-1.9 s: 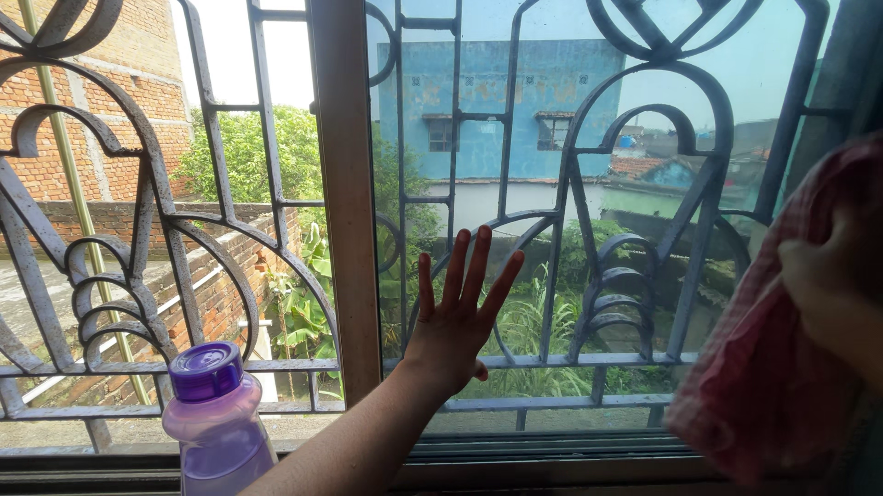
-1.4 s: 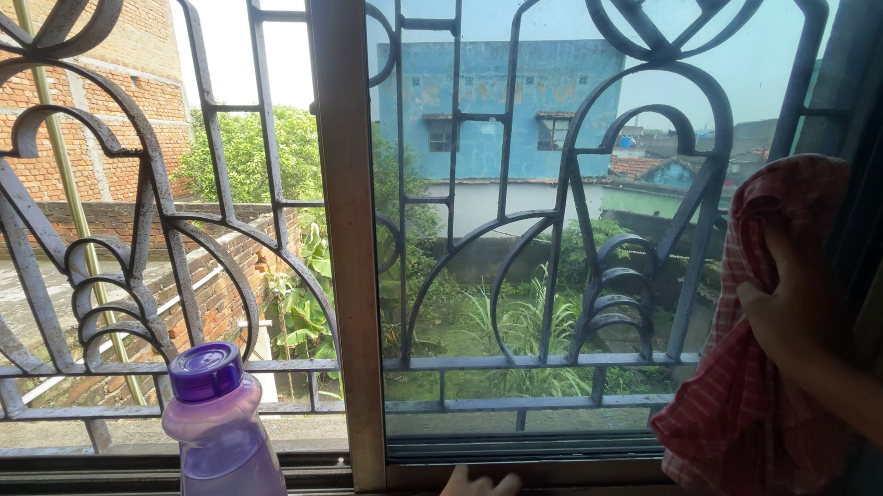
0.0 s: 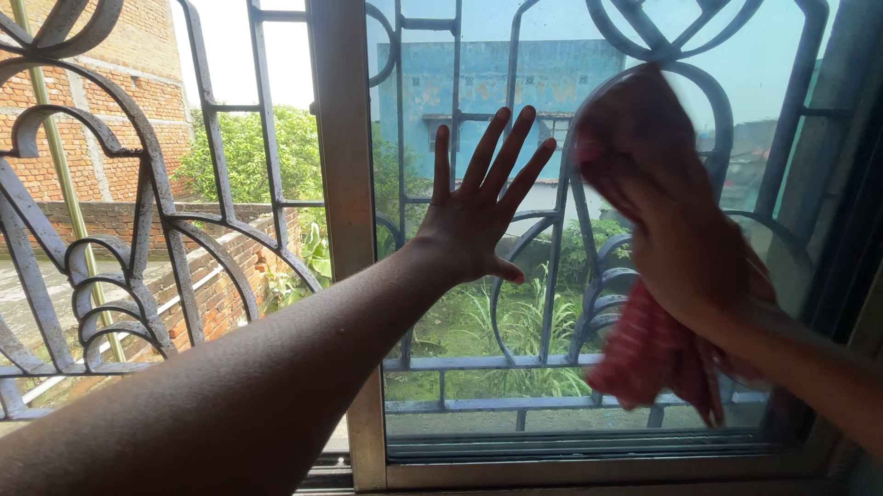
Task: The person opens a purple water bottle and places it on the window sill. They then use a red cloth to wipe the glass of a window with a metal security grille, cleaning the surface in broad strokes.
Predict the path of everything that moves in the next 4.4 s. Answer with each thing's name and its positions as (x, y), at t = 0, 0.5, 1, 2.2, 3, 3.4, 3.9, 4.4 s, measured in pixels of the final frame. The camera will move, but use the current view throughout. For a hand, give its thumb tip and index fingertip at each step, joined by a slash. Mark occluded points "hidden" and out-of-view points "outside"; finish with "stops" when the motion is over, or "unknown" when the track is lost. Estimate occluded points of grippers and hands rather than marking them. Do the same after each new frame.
red checked cloth: (655, 255) (805, 303) (685, 243) (684, 340) (788, 297) (631, 298) (777, 359) (626, 278)
right hand: (649, 203)/(618, 160) (796, 216)/(804, 177) (712, 174)/(713, 133) (662, 308)/(660, 250) (755, 206)/(762, 179) (628, 253)/(603, 197) (784, 208)/(797, 181) (603, 257)/(562, 214)

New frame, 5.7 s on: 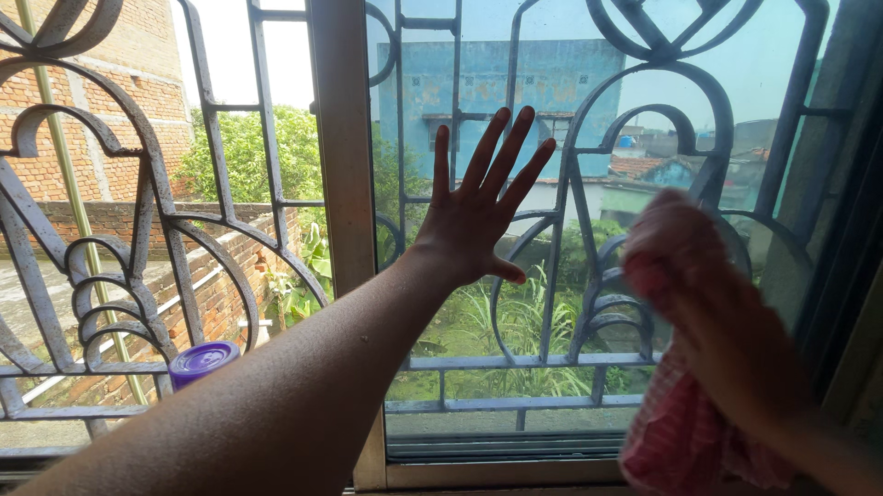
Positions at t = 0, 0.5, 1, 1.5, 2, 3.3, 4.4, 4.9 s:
red checked cloth: (683, 351) (663, 351) (653, 339) (625, 346) (478, 236) (432, 228) (458, 215) (467, 221)
left hand: (516, 288)/(546, 149) (569, 298)/(561, 164) (640, 235)/(621, 259) (596, 273)/(554, 249) (518, 202)/(530, 136) (454, 182)/(524, 137) (501, 169)/(560, 131) (473, 187)/(548, 144)
right hand: (668, 310)/(649, 268) (649, 298)/(669, 224) (705, 304)/(678, 299) (663, 287)/(658, 251) (696, 294)/(715, 259) (640, 361)/(648, 252) (663, 356)/(658, 258) (661, 359)/(656, 259)

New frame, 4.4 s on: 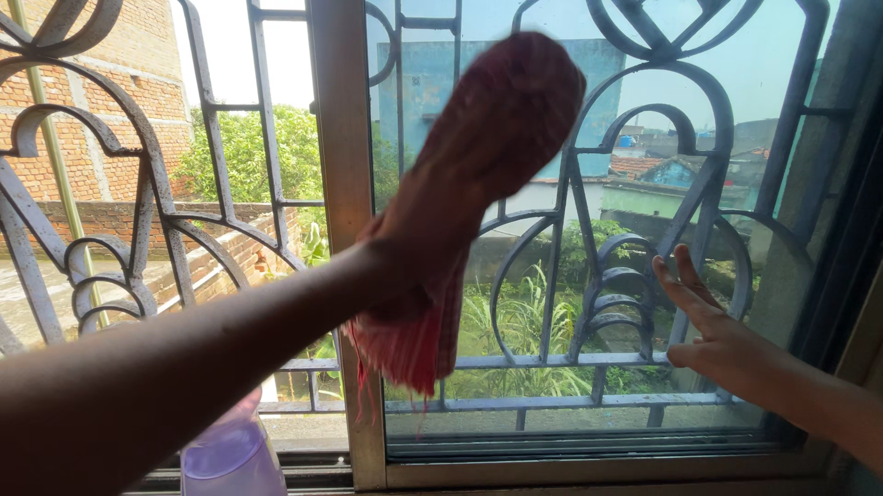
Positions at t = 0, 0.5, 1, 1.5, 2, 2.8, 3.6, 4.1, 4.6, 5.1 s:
red checked cloth: (455, 214) (465, 220) (456, 241) (429, 282) (442, 270) (437, 283) (402, 304) (374, 248) (354, 303) (394, 303)
left hand: (499, 167)/(558, 128) (470, 185)/(546, 142) (470, 190)/(540, 160) (472, 225)/(549, 199) (479, 209)/(548, 186) (449, 225)/(524, 184) (380, 267)/(439, 186) (333, 192)/(341, 97) (351, 258)/(340, 164) (391, 227)/(469, 154)
right hand: (664, 356)/(659, 258) (662, 360)/(657, 258) (651, 367)/(653, 256) (642, 340)/(660, 242) (624, 260)/(634, 158) (623, 288)/(597, 169) stops

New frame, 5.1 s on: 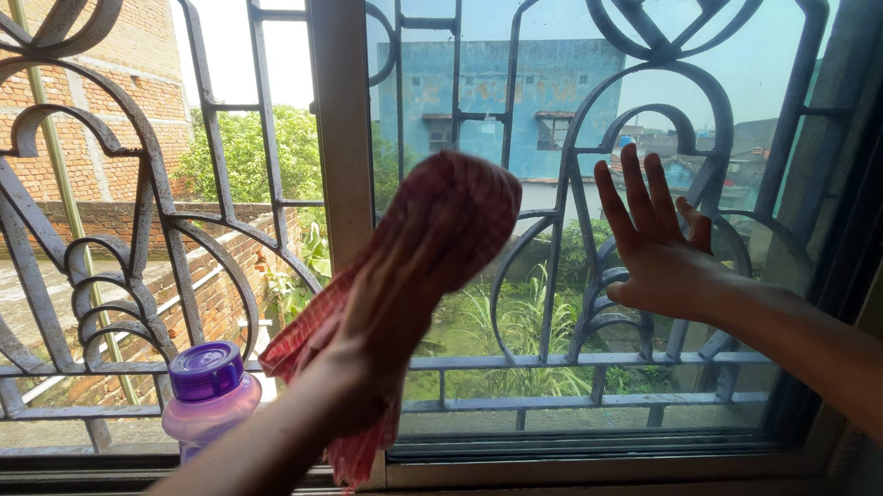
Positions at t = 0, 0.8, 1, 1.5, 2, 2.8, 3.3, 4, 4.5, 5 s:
red checked cloth: (393, 303) (415, 187) (428, 220) (557, 284) (537, 278) (710, 240) (552, 251) (667, 251) (594, 244) (696, 347)
left hand: (390, 227)/(469, 153) (404, 130)/(495, 65) (462, 176)/(528, 99) (568, 266)/(552, 167) (538, 216)/(527, 155) (407, 146)/(342, 61) (423, 205)/(342, 67) (365, 264)/(342, 216) (387, 246)/(350, 82) (381, 254)/(361, 111)
right hand: (622, 291)/(595, 168) (623, 291)/(596, 169) (621, 292)/(598, 168) (623, 263)/(624, 189) (533, 251)/(564, 181) (706, 177)/(737, 79) (547, 208)/(479, 171) (662, 192)/(675, 103) (583, 179)/(529, 154) (693, 284)/(700, 224)

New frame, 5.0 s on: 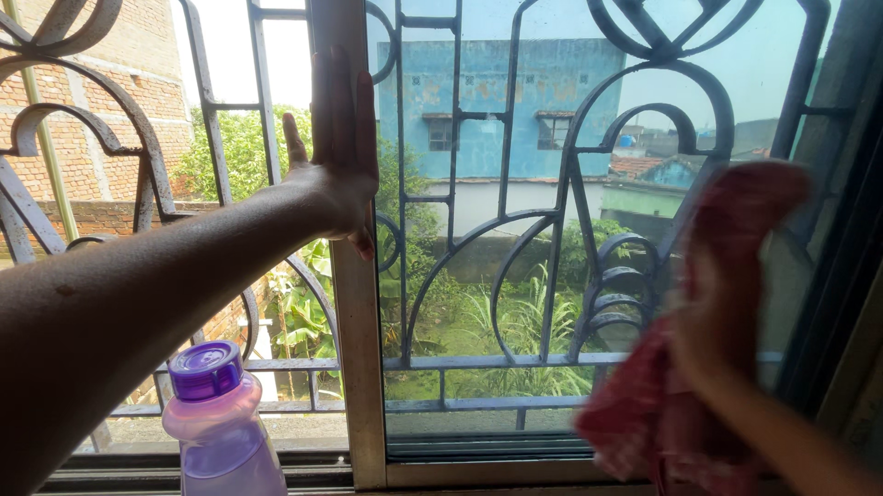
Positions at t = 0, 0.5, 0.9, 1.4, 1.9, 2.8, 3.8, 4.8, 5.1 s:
red checked cloth: (697, 344) (737, 268) (697, 276) (607, 303) (567, 301) (571, 252) (610, 295) (646, 273) (575, 280)
left hand: (383, 253)/(362, 110) (379, 258)/(363, 102) (388, 247)/(350, 75) (368, 220)/(346, 81) (331, 186)/(354, 87) (349, 227)/(358, 129) (348, 233)/(356, 133) (411, 284)/(356, 131) (408, 286)/(355, 132)
right hand: (694, 281)/(700, 222) (763, 192)/(793, 161) (686, 220)/(691, 149) (590, 273)/(517, 249) (555, 296)/(478, 268) (544, 238)/(483, 191) (601, 285)/(558, 206) (624, 239)/(619, 164) (546, 234)/(486, 218)

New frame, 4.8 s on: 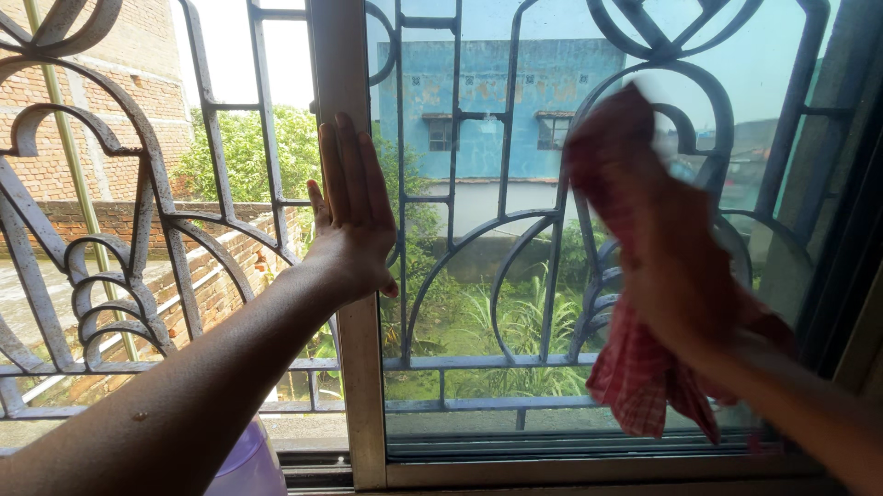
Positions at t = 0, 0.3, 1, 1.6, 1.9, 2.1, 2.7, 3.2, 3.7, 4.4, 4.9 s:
red checked cloth: (648, 276) (578, 283) (628, 257) (508, 227) (434, 257) (454, 332) (718, 268) (678, 250) (773, 299) (792, 298) (631, 329)
left hand: (412, 286)/(358, 133) (409, 288)/(357, 134) (358, 337)/(283, 234) (317, 329)/(247, 271) (311, 329)/(253, 278) (306, 330)/(255, 282) (416, 340)/(393, 281) (528, 299)/(521, 138) (513, 303)/(518, 143) stops
right hand: (627, 241)/(622, 167) (548, 236)/(488, 221) (614, 206)/(581, 168) (491, 173)/(437, 131) (348, 219)/(301, 187) (380, 302)/(324, 304) (747, 196)/(760, 174) (635, 195)/(617, 178) (791, 213)/(816, 173) (830, 244)/(849, 197) (621, 285)/(579, 255)

